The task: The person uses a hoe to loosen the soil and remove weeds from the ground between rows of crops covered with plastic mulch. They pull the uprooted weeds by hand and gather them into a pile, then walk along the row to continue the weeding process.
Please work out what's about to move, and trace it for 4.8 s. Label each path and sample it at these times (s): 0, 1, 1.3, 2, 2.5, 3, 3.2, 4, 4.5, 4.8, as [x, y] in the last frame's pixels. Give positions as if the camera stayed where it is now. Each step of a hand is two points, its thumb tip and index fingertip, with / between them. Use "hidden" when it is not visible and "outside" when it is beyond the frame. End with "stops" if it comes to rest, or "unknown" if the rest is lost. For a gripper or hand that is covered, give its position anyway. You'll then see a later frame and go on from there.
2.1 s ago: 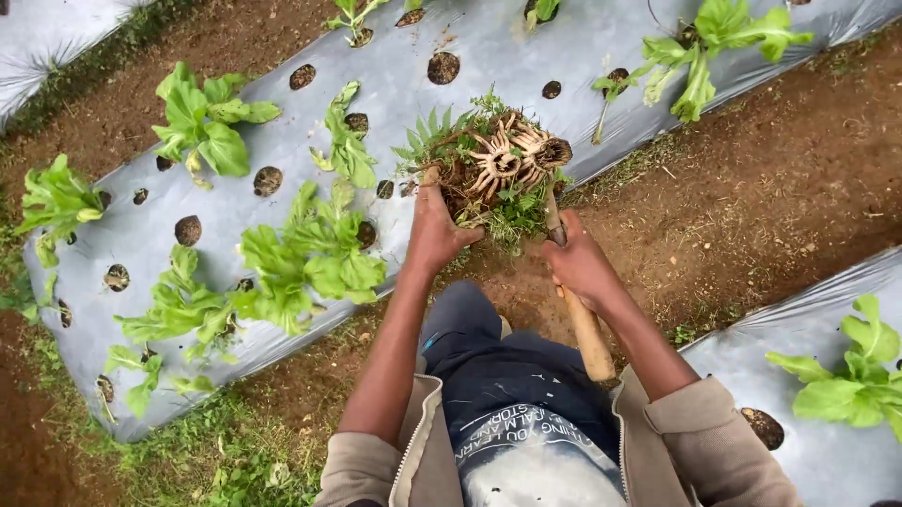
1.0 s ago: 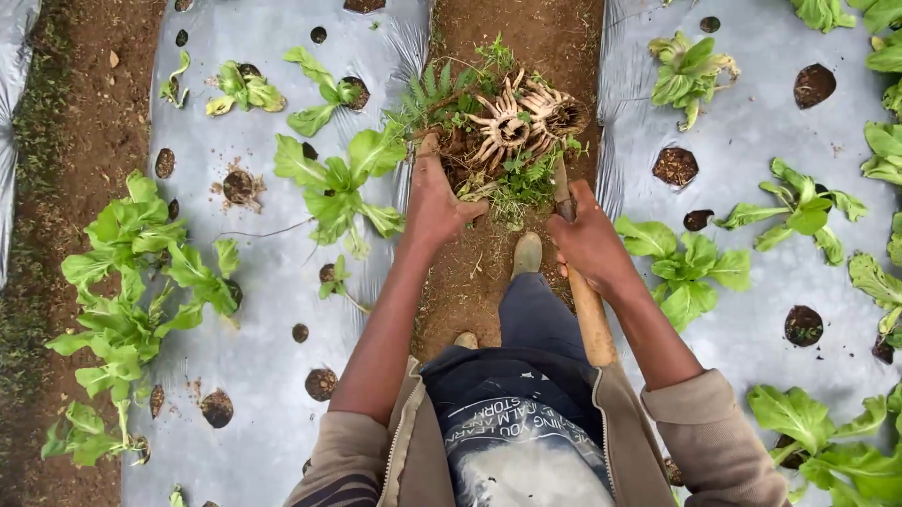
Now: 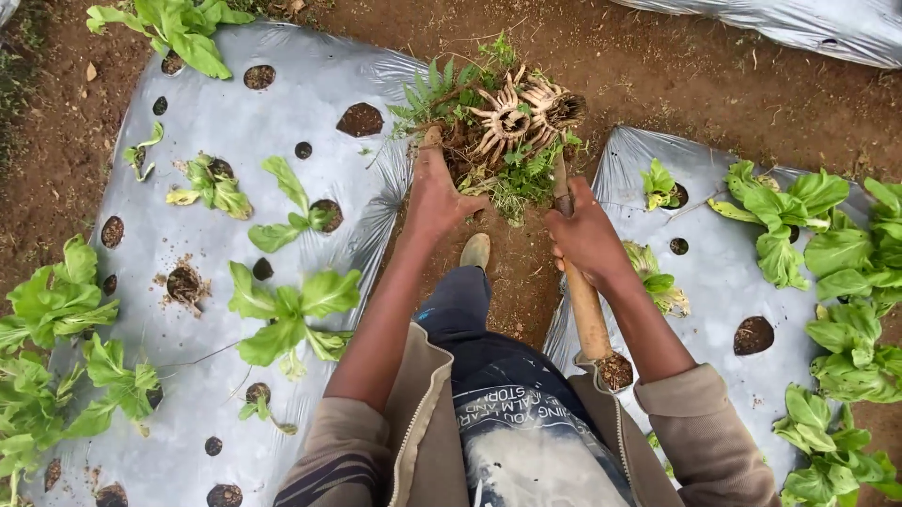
wooden-handled sickle: [564, 204] outside outside outside outside outside outside outside outside outside
bundle of uprooted weeds and roots: [500, 134] outside outside outside outside outside outside hidden hidden hidden
left hand: [494, 202]/[444, 150] outside outside outside outside outside outside outside outside outside
right hand: [556, 217]/[569, 184] outside outside outside outside outside outside outside outside outside

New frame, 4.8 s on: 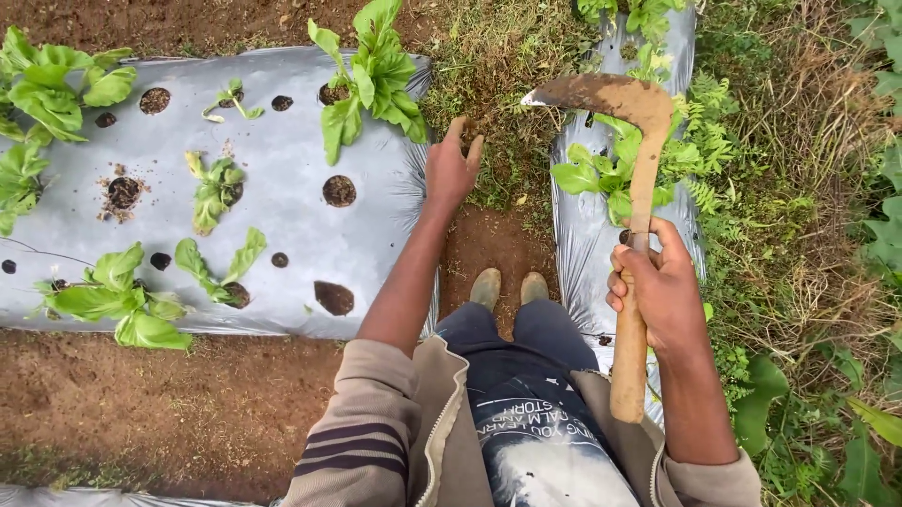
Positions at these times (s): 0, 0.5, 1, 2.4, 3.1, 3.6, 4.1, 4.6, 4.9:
wooden-handled sickle: [640, 225] [625, 233] [619, 235] [644, 216] [627, 231] [632, 233] [686, 237] [702, 254] [678, 289]
left hand: [484, 140]/[475, 120] [488, 170]/[486, 136] [515, 134]/[507, 133] [514, 119]/[522, 127] [515, 136]/[506, 140] [505, 129]/[491, 142] [505, 132]/[496, 130] [502, 193]/[504, 181] [449, 303]/[441, 299]
right hand: [618, 249]/[622, 221] [606, 256]/[611, 233] [602, 254]/[603, 232] [646, 252]/[635, 216] [627, 261]/[616, 230] [628, 262]/[620, 232] [680, 267]/[674, 232] [702, 278]/[693, 255] [683, 308]/[676, 299]

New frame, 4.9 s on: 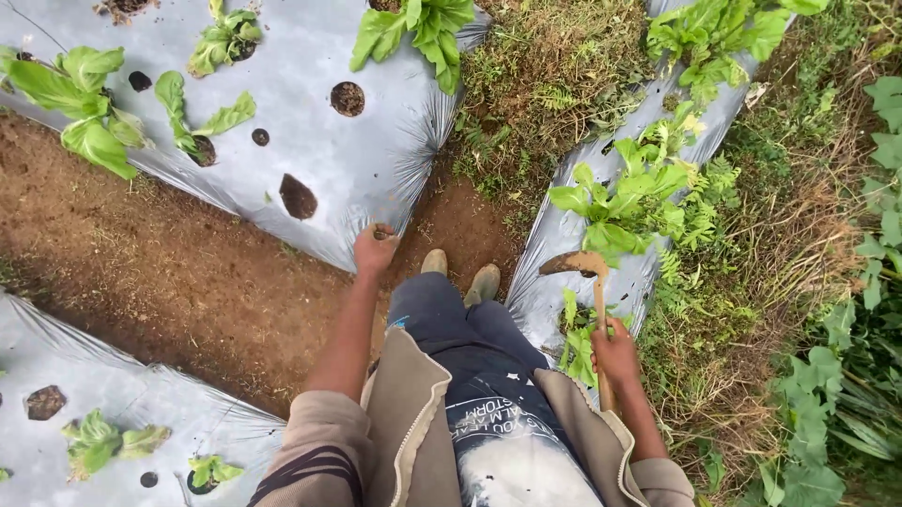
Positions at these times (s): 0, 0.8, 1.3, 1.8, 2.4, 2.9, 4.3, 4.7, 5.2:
wooden-handled sickle: [600, 317] [463, 296] [368, 314] [273, 273] [85, 197] [15, 189] outside outside outside
left hand: [396, 240]/[391, 234] [245, 402]/[244, 402] [202, 472]/[207, 475] [129, 447]/[141, 447] outside outside outside outside outside
right hand: [596, 334]/[595, 325] [463, 309]/[466, 311] [373, 328]/[374, 332] [275, 283]/[288, 295] [97, 214]/[102, 213] [17, 211]/[41, 208] outside outside outside

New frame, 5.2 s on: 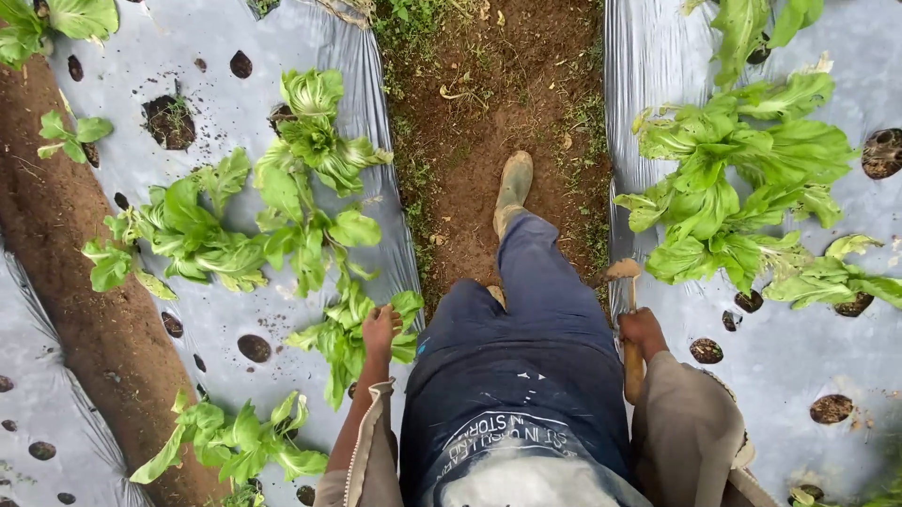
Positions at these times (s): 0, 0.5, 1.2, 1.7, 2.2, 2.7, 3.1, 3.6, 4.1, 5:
wooden-handled sickle: [633, 306] [544, 114] [486, 69] [528, 101] [525, 79] [510, 30] [513, 52] [536, 51] [524, 26] [515, 19]
left hand: [391, 306]/[392, 309] [402, 265]/[404, 270] [431, 296]/[437, 301] [428, 292]/[433, 297] [431, 295]/[437, 302] [432, 292]/[439, 298] [432, 296]/[439, 303] [434, 295]/[439, 301] [437, 289]/[443, 296] [436, 287]/[442, 294]
right hand: [618, 319]/[619, 328] [538, 123]/[549, 123] [484, 74]/[484, 80] [527, 105]/[533, 111] [519, 82]/[529, 82] [503, 38]/[504, 36] [510, 60]/[518, 64] [533, 57]/[540, 20] [514, 42]/[528, 21] [505, 30]/[510, 24]

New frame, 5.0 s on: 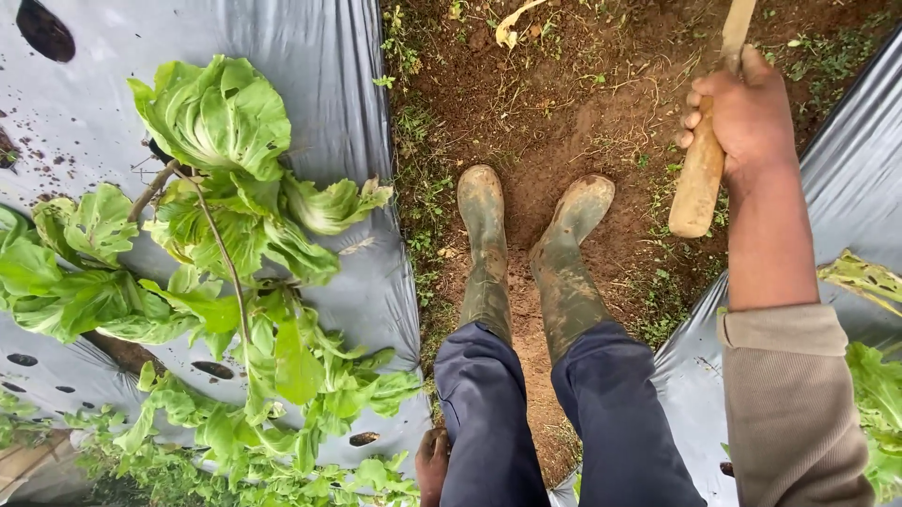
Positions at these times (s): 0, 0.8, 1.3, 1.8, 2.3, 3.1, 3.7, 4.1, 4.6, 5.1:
wooden-handled sickle: [731, 54] [593, 99] [642, 110] [693, 118] [582, 166] [629, 124] [589, 139] [584, 125] [616, 120] [609, 141]
left hand: [442, 433]/[450, 435] [441, 430]/[448, 434] [438, 420]/[446, 424] [460, 244]/[459, 244] [529, 159]/[528, 155] [487, 86]/[493, 81] [488, 87]/[483, 75] [481, 90]/[477, 79] [483, 86]/[492, 65] [490, 95]/[488, 95]
right hand: [693, 85]/[708, 49] [578, 122]/[577, 107] [622, 130]/[624, 120] [683, 136]/[684, 124] [585, 178]/[583, 170] [611, 139]/[609, 138] [585, 151]/[586, 153] [582, 140]/[582, 140] [604, 128]/[606, 132] [602, 156]/[602, 156]

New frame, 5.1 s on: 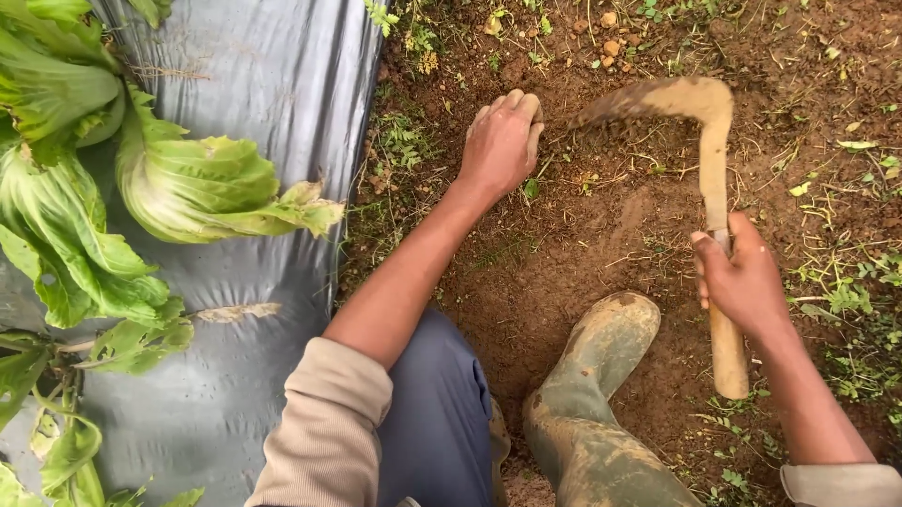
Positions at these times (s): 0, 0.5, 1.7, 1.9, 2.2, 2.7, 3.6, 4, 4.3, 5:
wooden-handled sickle: [716, 214] [778, 183] [715, 221] [762, 187] [751, 228] [851, 240] [880, 272] [793, 265] [713, 262] [763, 295]
left hand: [537, 124]/[533, 124] [511, 147]/[533, 126] [571, 126]/[569, 125] [570, 125]/[568, 130] [611, 133]/[604, 143] [700, 139]/[697, 115] [654, 152]/[640, 161] [626, 141]/[613, 156] [629, 143]/[618, 155] [647, 193]/[658, 145]
right hand: [701, 237]/[699, 239] [741, 197]/[750, 200] [701, 241]/[698, 240] [719, 214]/[724, 216] [726, 249]/[726, 251] [803, 266]/[816, 263] [824, 287]/[837, 288] [759, 285]/[759, 287] [702, 281]/[699, 285] [744, 314]/[740, 313]

